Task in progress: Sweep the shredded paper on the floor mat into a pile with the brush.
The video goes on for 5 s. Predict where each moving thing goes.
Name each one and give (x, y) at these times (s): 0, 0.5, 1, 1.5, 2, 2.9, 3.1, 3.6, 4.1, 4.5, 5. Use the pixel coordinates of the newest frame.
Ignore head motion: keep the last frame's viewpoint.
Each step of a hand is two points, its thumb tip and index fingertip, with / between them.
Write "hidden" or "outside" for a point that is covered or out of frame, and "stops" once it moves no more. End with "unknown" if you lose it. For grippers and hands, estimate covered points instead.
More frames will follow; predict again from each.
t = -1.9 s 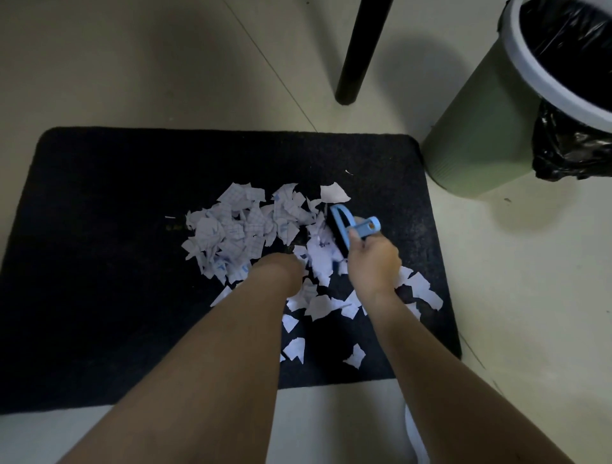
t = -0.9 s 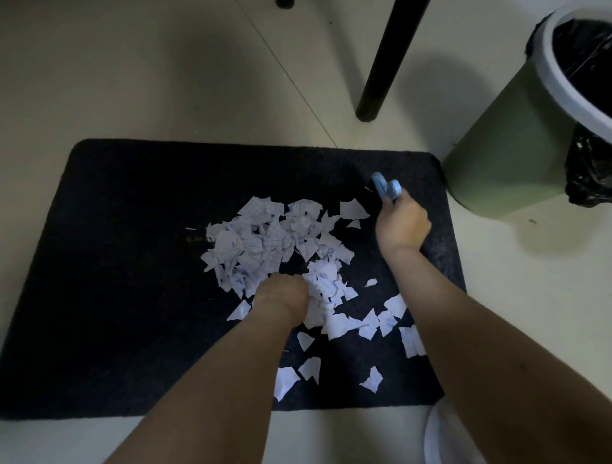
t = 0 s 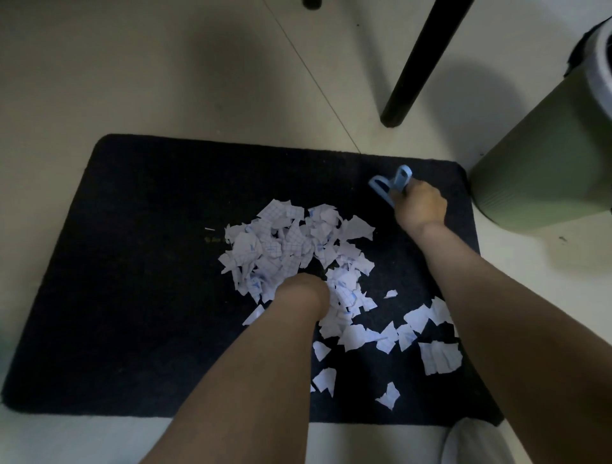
small blue hand brush: (390, 187) (377, 207) (367, 218) (368, 213) (350, 236) (415, 275) (392, 287) (375, 275) (431, 300) (508, 324) (455, 309)
pile of shredded white paper: (296, 258) (296, 258) (295, 259) (294, 257) (286, 252) (289, 264) (289, 264) (286, 263) (287, 262) (287, 262) (290, 265)
left hand: (307, 302)/(302, 297) (304, 307)/(299, 300) (304, 305)/(301, 298) (303, 306)/(303, 298) (305, 308)/(305, 296) (303, 313)/(303, 299) (302, 328)/(302, 325) (299, 332)/(297, 330) (318, 322)/(316, 313) (382, 339)/(371, 314) (373, 342)/(369, 313)
right hand: (396, 183)/(400, 192) (385, 205)/(388, 206) (375, 218)/(377, 216) (374, 212)/(377, 211) (354, 241)/(352, 232) (419, 283)/(421, 266) (391, 299)/(399, 279) (382, 280)/(380, 260) (438, 306)/(435, 290) (515, 339)/(515, 316) (464, 319)/(463, 301)

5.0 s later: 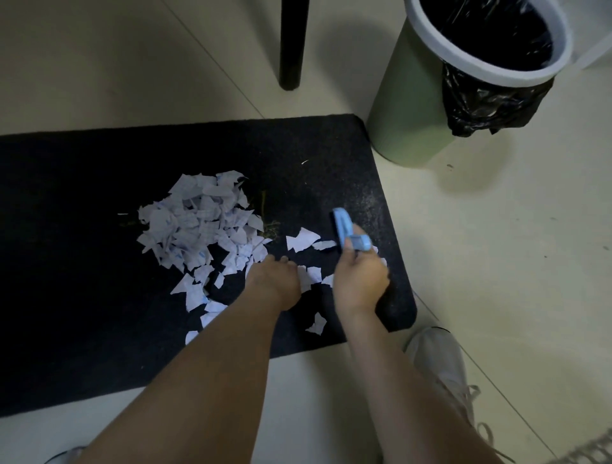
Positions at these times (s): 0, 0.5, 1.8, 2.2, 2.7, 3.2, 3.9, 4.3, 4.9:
small blue hand brush: (348, 233) (330, 243) (276, 239) (316, 240) (312, 231) (305, 229) (225, 245) (178, 281) (172, 301)
pile of shredded white paper: (205, 230) (199, 234) (197, 231) (198, 233) (197, 232) (195, 232) (184, 229) (184, 222) (191, 229)
left hand: (292, 280)/(290, 259) (295, 313)/(287, 307) (268, 323)/(267, 317) (261, 333)/(265, 322) (259, 328)/(261, 323) (256, 331)/(261, 322) (226, 329)/(234, 315) (144, 339)/(136, 309) (124, 377)/(136, 334)
right hand: (354, 239)/(356, 226) (334, 246)/(334, 237) (279, 243)/(282, 245) (316, 244)/(319, 246) (310, 236)/(315, 235) (305, 232)/(309, 223) (235, 234)/(224, 238) (182, 268)/(180, 278) (172, 297)/(191, 312)

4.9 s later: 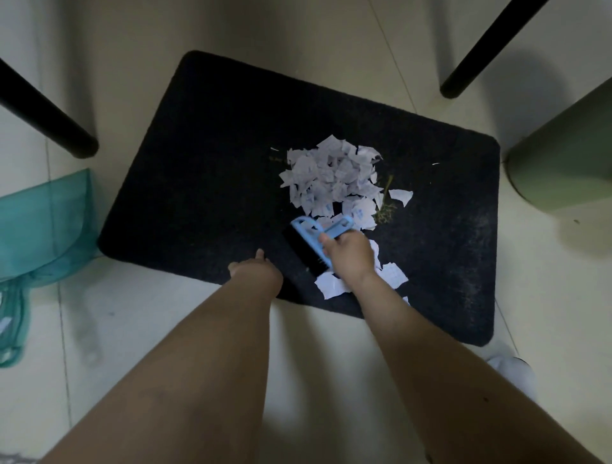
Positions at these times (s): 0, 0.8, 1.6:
small blue hand brush: (316, 238) (332, 254) (376, 241)
left hand: (257, 282)/(265, 254) (270, 277)/(273, 248) (314, 285)/(321, 257)
right hand: (320, 235)/(326, 253) (340, 249)/(335, 257) (382, 239)/(382, 249)

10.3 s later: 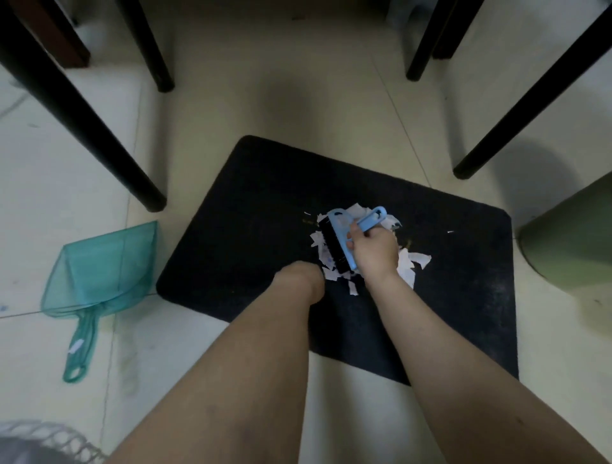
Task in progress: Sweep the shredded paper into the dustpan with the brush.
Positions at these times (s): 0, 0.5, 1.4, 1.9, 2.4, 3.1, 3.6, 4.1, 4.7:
small blue hand brush: (345, 234) (206, 237) (171, 254) (271, 217) (352, 212) (350, 207) (359, 202) (339, 216) (328, 211)
translucent teal dustpan: (99, 277) (99, 277) (118, 275) (222, 270) (265, 237) (268, 251) (269, 250) (274, 249) (279, 250)
pile of shredded white paper: (358, 247) (358, 247) (358, 247) (358, 247) (358, 247) (358, 247) (358, 247) (359, 243) (323, 246)
left hand: (311, 286)/(307, 280) (151, 306)/(149, 298) (97, 325)/(72, 315) (135, 321)/(147, 272) (185, 235)/(221, 206) (208, 255)/(231, 220) (217, 253)/(225, 226) (223, 251)/(230, 227) (231, 254)/(237, 226)
right hand: (356, 220)/(350, 234) (207, 230)/(213, 239) (169, 249)/(179, 254) (277, 212)/(280, 223) (358, 207)/(352, 216) (349, 207)/(352, 215) (360, 201)/(364, 213) (342, 221)/(344, 229) (332, 205)/(328, 222)

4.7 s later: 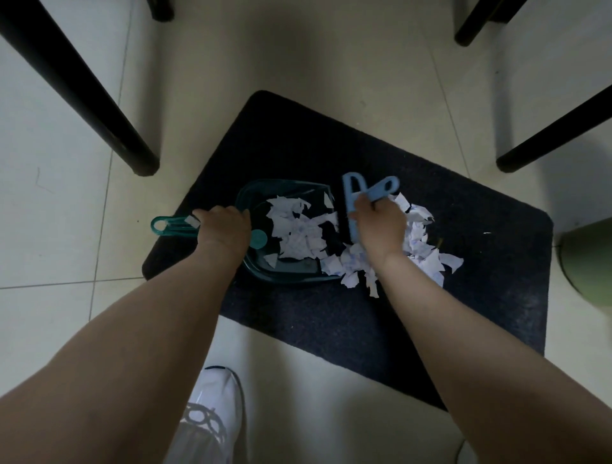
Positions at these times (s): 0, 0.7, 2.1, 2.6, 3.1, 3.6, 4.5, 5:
small blue hand brush: (360, 198) (355, 231) (331, 203) (383, 192) (331, 211) (366, 206) (376, 197) (378, 194)
pile of shredded white paper: (349, 241) (355, 244) (322, 237) (319, 236) (297, 234) (287, 235) stops
left hand: (234, 239)/(243, 204) (233, 243)/(239, 211) (242, 245)/(243, 210) (242, 246)/(244, 210) (240, 244)/(242, 212) (242, 249)/(247, 208) (238, 247)/(242, 210) (228, 248)/(240, 207)
right hand: (366, 192)/(357, 212) (357, 230)/(350, 247) (335, 204)/(332, 221) (388, 194)/(384, 206) (336, 216)/(333, 230) (369, 205)/(363, 228) (381, 196)/(379, 217) (383, 193)/(379, 215)

